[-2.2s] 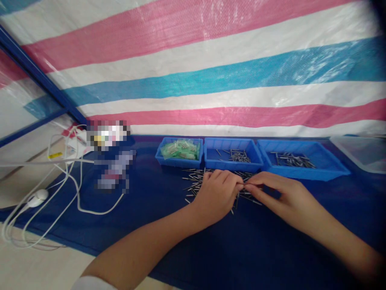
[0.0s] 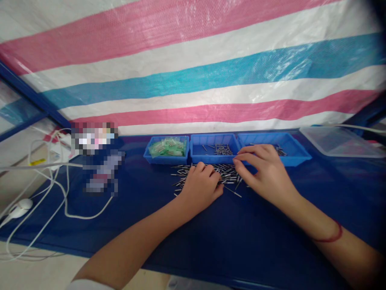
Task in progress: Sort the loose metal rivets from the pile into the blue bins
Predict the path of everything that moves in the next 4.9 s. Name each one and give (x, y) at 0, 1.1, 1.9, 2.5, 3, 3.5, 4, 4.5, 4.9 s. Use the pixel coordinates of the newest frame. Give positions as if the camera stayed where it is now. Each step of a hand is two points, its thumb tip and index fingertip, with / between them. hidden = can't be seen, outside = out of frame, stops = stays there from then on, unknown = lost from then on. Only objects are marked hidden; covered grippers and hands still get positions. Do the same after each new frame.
pile of metal rivets: (212, 177) (212, 177) (212, 177) (206, 181) (211, 183) (212, 181) stops
left hand: (223, 185)/(217, 181) (214, 172)/(216, 170) (211, 221)/(204, 175) (198, 209)/(193, 174) (218, 203)/(213, 176) (216, 195)/(215, 176) (221, 190)/(220, 177) (222, 192)/(223, 188) (217, 188)/(216, 185)
right hand: (237, 162)/(233, 162) (220, 176)/(219, 178) (256, 147)/(259, 136) (226, 210)/(215, 178) (220, 196)/(212, 183) (219, 186)/(215, 186) (223, 185)/(219, 183) (222, 189)/(221, 188) (225, 188)/(220, 184)

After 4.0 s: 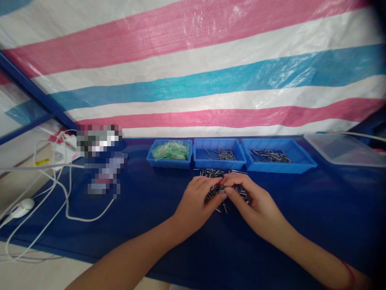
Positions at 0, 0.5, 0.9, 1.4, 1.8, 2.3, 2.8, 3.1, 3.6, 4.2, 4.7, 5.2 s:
metal rivet: (222, 188) (222, 191) (221, 189) (269, 155) hidden hidden hidden hidden hidden hidden hidden hidden
metal rivet: hidden hidden hidden hidden hidden (223, 192) (226, 191) (224, 192) (257, 151) hidden hidden hidden
left hand: (227, 196)/(225, 183) (227, 198)/(228, 194) (222, 193)/(221, 190) (221, 207)/(223, 201) (220, 201)/(220, 200) (221, 194)/(224, 194) (223, 198)/(222, 193) (227, 199)/(225, 197) (223, 203)/(224, 190) (220, 205)/(221, 201) (216, 202)/(216, 201) (213, 206)/(219, 199)
right hand: (229, 190)/(224, 188) (227, 195)/(226, 193) (230, 194)/(225, 190) (276, 152)/(276, 150) (250, 170)/(248, 168) (227, 198)/(221, 198) (229, 188)/(229, 191) (228, 195)/(224, 195) (266, 158)/(264, 157) (247, 174)/(245, 174) (237, 183)/(235, 183) (234, 186)/(232, 186)

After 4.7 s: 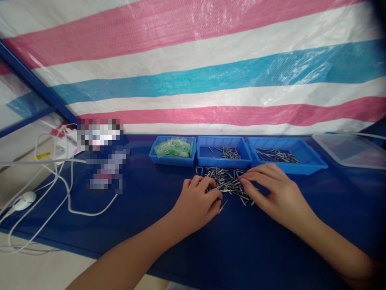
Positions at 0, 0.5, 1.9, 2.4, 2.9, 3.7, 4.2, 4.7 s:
metal rivet: hidden hidden hidden (225, 189) (226, 191) (274, 146) hidden hidden
left hand: (220, 201)/(220, 200) (216, 205)/(224, 198) (214, 185)/(221, 176) (223, 193)/(226, 180) (228, 198)/(226, 196) (236, 219)/(234, 200) (229, 211)/(229, 207) (224, 205)/(230, 206)
right hand: (243, 182)/(241, 182) (240, 186)/(238, 185) (232, 195)/(226, 187) (230, 193)/(227, 190) (231, 195)/(228, 194) (283, 153)/(283, 155) (259, 165)/(263, 154) (249, 174)/(248, 166)

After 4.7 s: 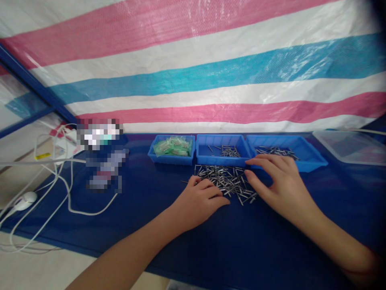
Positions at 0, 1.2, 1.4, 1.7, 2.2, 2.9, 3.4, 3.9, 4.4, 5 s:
metal rivet: hidden (224, 189) (223, 186) (265, 144) hidden hidden hidden hidden hidden hidden
metal rivet: hidden hidden hidden hidden hidden (226, 186) (224, 186) (268, 150) hidden hidden
left hand: (223, 203)/(229, 204) (230, 194)/(224, 192) (227, 192)/(222, 186) (223, 202)/(223, 189) (217, 192)/(216, 192) (227, 194)/(225, 188) (227, 192)/(221, 186) (221, 200)/(221, 193) (223, 191)/(222, 188) (226, 193)/(225, 190)
right hand: (248, 172)/(247, 164) (233, 192)/(228, 189) (233, 189)/(231, 192) (274, 153)/(272, 154) (248, 174)/(245, 172) (230, 189)/(228, 189) (235, 189)/(231, 188) (280, 151)/(277, 151) (231, 192)/(228, 189) (232, 190)/(229, 188)

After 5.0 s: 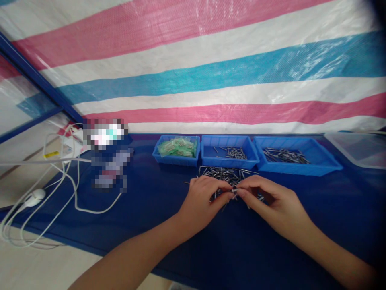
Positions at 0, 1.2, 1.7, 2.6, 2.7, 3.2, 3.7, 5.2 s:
metal rivet: hidden hidden hidden (235, 193) (232, 192) (233, 189) (256, 167) hidden
left hand: (233, 196)/(232, 193) (228, 188)/(229, 188) (230, 204)/(228, 194) (233, 196)/(236, 195) (232, 196)/(235, 190) (231, 192)/(232, 191) (229, 198)/(230, 186) (230, 196)/(234, 192)
right hand: (239, 193)/(237, 191) (242, 193)/(239, 192) (289, 153)/(288, 149) (239, 198)/(233, 196) (237, 199)/(232, 200) (239, 194)/(234, 192) (266, 171)/(264, 171) (237, 196)/(231, 188)

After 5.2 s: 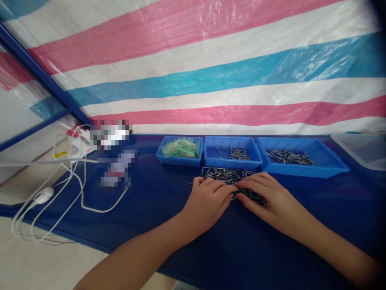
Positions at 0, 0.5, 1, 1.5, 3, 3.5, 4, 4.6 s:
right hand: (240, 196)/(235, 188) (240, 193)/(235, 190) (239, 198)/(233, 192) (242, 194)/(241, 192) (272, 167)/(270, 157) (238, 198)/(233, 189) (238, 199)/(232, 199) (251, 192)/(249, 183)

